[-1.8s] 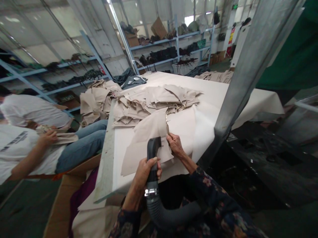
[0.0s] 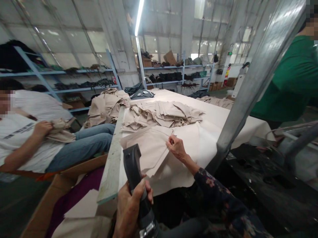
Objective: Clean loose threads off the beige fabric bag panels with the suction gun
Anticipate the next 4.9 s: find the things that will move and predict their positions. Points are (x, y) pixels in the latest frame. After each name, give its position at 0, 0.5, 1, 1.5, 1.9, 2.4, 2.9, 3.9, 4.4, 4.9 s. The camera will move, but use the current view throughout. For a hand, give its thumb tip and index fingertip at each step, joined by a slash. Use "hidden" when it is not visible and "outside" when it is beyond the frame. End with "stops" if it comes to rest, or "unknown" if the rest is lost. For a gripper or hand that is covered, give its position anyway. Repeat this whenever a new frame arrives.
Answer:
black suction gun with grey hose: (134, 171) (170, 158) (175, 144) (169, 152) (172, 156) (172, 155) (166, 160) (141, 165) (118, 204) (136, 186)
beige bag panel with zipper: (150, 149) (155, 151) (157, 157) (154, 163) (152, 164) (155, 161) (154, 167) (166, 148) stops
left hand: (147, 176)/(147, 178) (179, 162)/(178, 168) (182, 148)/(180, 152) (176, 152)/(174, 155) (178, 158)/(176, 160) (177, 159)/(177, 162) (173, 162)/(172, 166) (151, 171)/(150, 170) (127, 201)/(129, 201) (141, 184)/(144, 185)
right hand: (167, 141)/(169, 142) (176, 147)/(175, 141) (179, 150)/(175, 144) (177, 150)/(172, 145) (175, 151)/(171, 149) (177, 152)/(172, 147) (173, 151)/(168, 148) (172, 125)/(165, 123) (155, 162)/(146, 159) (156, 165)/(148, 160)

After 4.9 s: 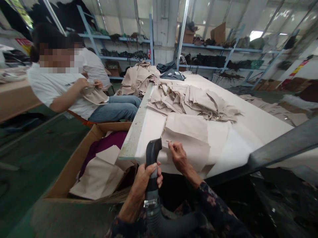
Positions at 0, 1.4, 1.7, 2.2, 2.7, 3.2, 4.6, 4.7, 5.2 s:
black suction gun with grey hose: (153, 161) (138, 152) (142, 156) (138, 152) (143, 148) (156, 148) (132, 153) (133, 154) (137, 153)
beige bag panel with zipper: (188, 140) (183, 138) (182, 138) (180, 139) (171, 155) (180, 150) (190, 142) (188, 139) (179, 148)
left hand: (158, 162)/(159, 162) (149, 155)/(149, 158) (153, 162)/(153, 163) (148, 159)/(150, 161) (154, 154)/(155, 157) (165, 160)/(166, 157) (137, 165)/(145, 162) (138, 163)/(144, 161) (144, 155)/(147, 157)
right hand: (173, 149)/(166, 142) (178, 151)/(179, 144) (181, 139)/(180, 140) (165, 146)/(163, 145) (169, 125)/(173, 123) (176, 128)/(182, 132) (171, 124)/(169, 127) (167, 124)/(165, 125) (164, 141)/(159, 137)

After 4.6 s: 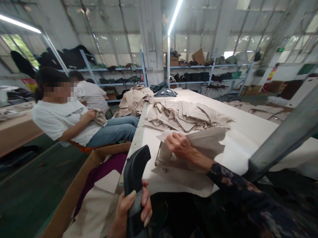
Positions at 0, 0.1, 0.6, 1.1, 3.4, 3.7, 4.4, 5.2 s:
black suction gun with grey hose: (134, 177) (134, 178) (138, 176) (154, 166) hidden (149, 166) (163, 188) (163, 186)
beige bag panel with zipper: (189, 155) (186, 153) (180, 164) (182, 166) (123, 155) stops
beige bag panel with zipper: hidden hidden hidden hidden (172, 122) (169, 150) (168, 152) (171, 157)
left hand: (139, 189)/(147, 185) (140, 186)/(146, 183) (145, 177)/(148, 178) (162, 164)/(162, 168) unknown
right hand: (167, 141)/(166, 144) (165, 141)/(162, 142) (164, 159)/(159, 154) (164, 161)/(159, 161) (182, 130)/(180, 132) (177, 164)/(173, 162) (176, 170)/(176, 169) (178, 181)/(175, 185)

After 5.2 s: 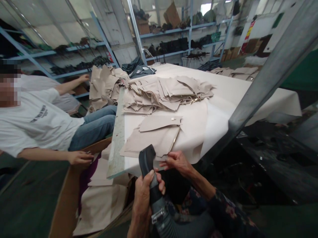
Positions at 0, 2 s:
beige bag panel with zipper: (153, 138) (109, 147)
right hand: (164, 158)/(163, 162) (129, 127)/(139, 130)

